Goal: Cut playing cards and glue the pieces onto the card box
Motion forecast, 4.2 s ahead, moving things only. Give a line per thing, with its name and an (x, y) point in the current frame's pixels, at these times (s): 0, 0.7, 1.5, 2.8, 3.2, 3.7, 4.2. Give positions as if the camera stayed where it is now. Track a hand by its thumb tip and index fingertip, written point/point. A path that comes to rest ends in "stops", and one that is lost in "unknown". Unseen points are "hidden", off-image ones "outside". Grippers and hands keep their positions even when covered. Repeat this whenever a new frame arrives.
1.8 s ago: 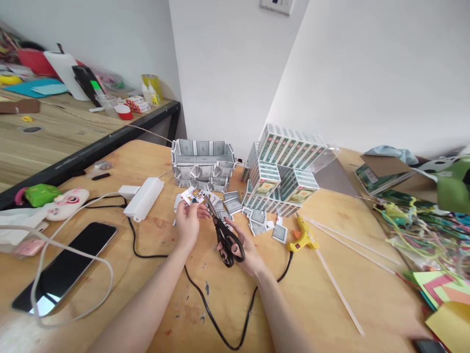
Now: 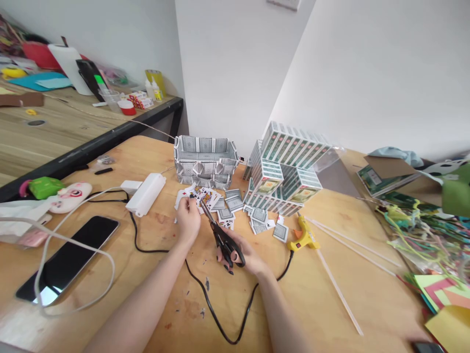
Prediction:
playing card piece with face print: (197, 195) (211, 198) (211, 198) (213, 201) (214, 201) (213, 202) (210, 203)
left hand: (193, 200)/(195, 208) (211, 207)/(207, 216) (210, 208)/(206, 217) (210, 208)/(207, 216) (210, 208)/(206, 216) (210, 208)/(207, 216) (207, 205)/(204, 214)
right hand: (234, 258)/(218, 229) (235, 247)/(222, 223) (238, 247)/(222, 223) (232, 246)/(217, 233) (230, 246)/(217, 234) (228, 245)/(219, 241) (227, 246)/(216, 235)

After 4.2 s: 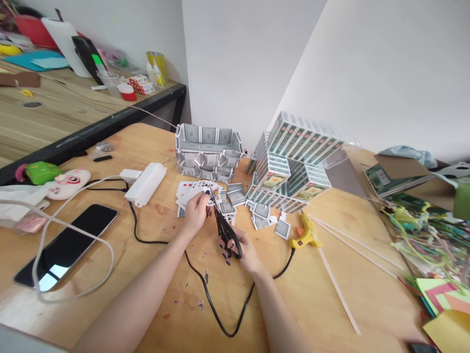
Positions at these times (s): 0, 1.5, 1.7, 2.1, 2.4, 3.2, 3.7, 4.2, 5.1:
black scissors: (224, 226) (223, 227) (223, 227) (223, 227) (224, 228) (232, 223) (242, 219) (247, 217) (248, 217)
left hand: (208, 198)/(205, 207) (208, 197)/(204, 207) (208, 198)/(204, 207) (208, 197)/(204, 206) (208, 197)/(205, 206) (212, 199)/(211, 208) (214, 199)/(220, 202) (211, 198)/(212, 194) (232, 220)/(229, 214)
right hand: (228, 241)/(216, 229) (221, 243)/(215, 226) (221, 244)/(214, 227) (221, 243)/(215, 224) (221, 242)/(215, 224) (232, 230)/(226, 217) (241, 225)/(237, 219) (245, 222)/(246, 211) (246, 223)/(246, 213)

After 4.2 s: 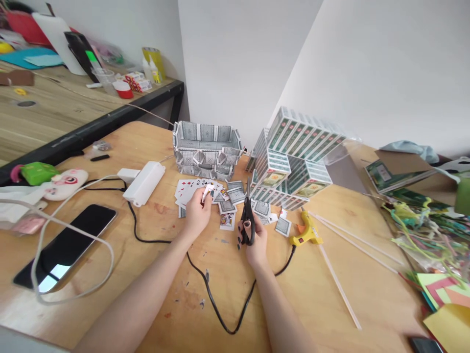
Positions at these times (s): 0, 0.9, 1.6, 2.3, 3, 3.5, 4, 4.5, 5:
black scissors: (248, 215) (248, 216) (244, 216) (234, 216) (233, 210) stops
playing card piece with face print: (208, 192) hidden hidden (211, 204) (221, 216) (230, 218) stops
playing card piece with face print: (227, 222) hidden hidden (216, 207) (233, 222) hidden hidden hidden hidden
left hand: (211, 196)/(212, 192) (232, 218)/(229, 212) (218, 223)/(219, 211) (209, 207)/(210, 202) (225, 221)/(228, 209) (229, 223)/(231, 211) (232, 222)/(232, 214) (232, 221)/(231, 217) (230, 218)/(228, 210)
right hand: (246, 221)/(246, 209) (247, 221)/(246, 211) (238, 222)/(246, 205) (240, 224)/(234, 220) (228, 229)/(233, 212) (235, 226)/(237, 214) (239, 224)/(239, 216) (239, 224)/(240, 217) (233, 227)/(236, 216)

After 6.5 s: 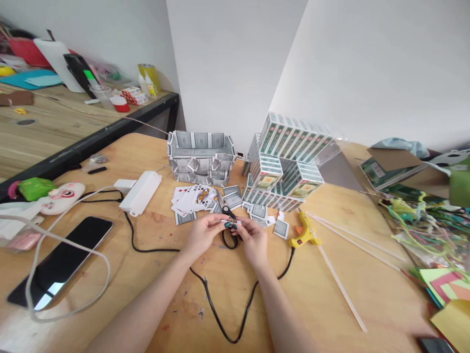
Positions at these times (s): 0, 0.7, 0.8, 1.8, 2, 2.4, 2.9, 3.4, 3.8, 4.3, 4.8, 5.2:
left hand: (228, 223)/(229, 217) (229, 224)/(229, 220) (230, 223)/(230, 220) (229, 219)/(231, 212) (230, 222)/(236, 215) (232, 221)/(237, 215) (232, 221)/(236, 214) (231, 222)/(237, 216) (231, 223)/(236, 221) (231, 222)/(235, 218) (231, 222)/(237, 222) (231, 222)/(237, 223)
right hand: (237, 224)/(236, 220) (238, 223)/(236, 224) (238, 223)/(236, 224) (234, 224)/(232, 228) (235, 224)/(234, 229) (234, 225)/(233, 231) (234, 225)/(231, 231) (234, 226)/(232, 233) (226, 233)/(227, 232) (226, 230)/(226, 231) (227, 229)/(230, 234) (227, 230)/(230, 234)

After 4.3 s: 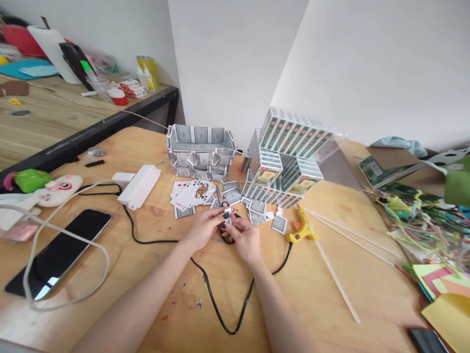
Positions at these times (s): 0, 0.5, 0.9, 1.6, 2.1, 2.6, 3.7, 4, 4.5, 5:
right hand: (225, 224)/(225, 225) (226, 224)/(229, 228) (225, 224)/(229, 229) (235, 217)/(231, 222) (233, 219)/(229, 226) (232, 219)/(229, 227) (231, 223)/(228, 230) (227, 224)/(225, 228) (227, 224)/(225, 237) (229, 221)/(228, 236)

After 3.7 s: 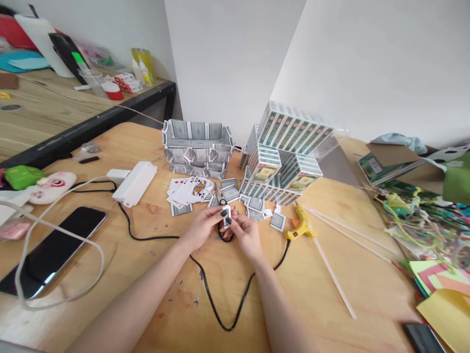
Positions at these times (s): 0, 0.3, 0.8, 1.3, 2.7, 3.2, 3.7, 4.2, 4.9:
left hand: (228, 215)/(234, 208) (227, 215)/(234, 209) (227, 212)/(234, 212) (228, 212)/(233, 210) (225, 208)/(224, 216) (224, 214)/(227, 215) (224, 218)/(221, 222) (221, 214)/(225, 213) (221, 210)/(225, 211)
right hand: (228, 220)/(225, 227) (224, 222)/(222, 226) (224, 222)/(222, 234) (226, 219)/(225, 233) (224, 221)/(226, 232) (235, 214)/(233, 216) stops

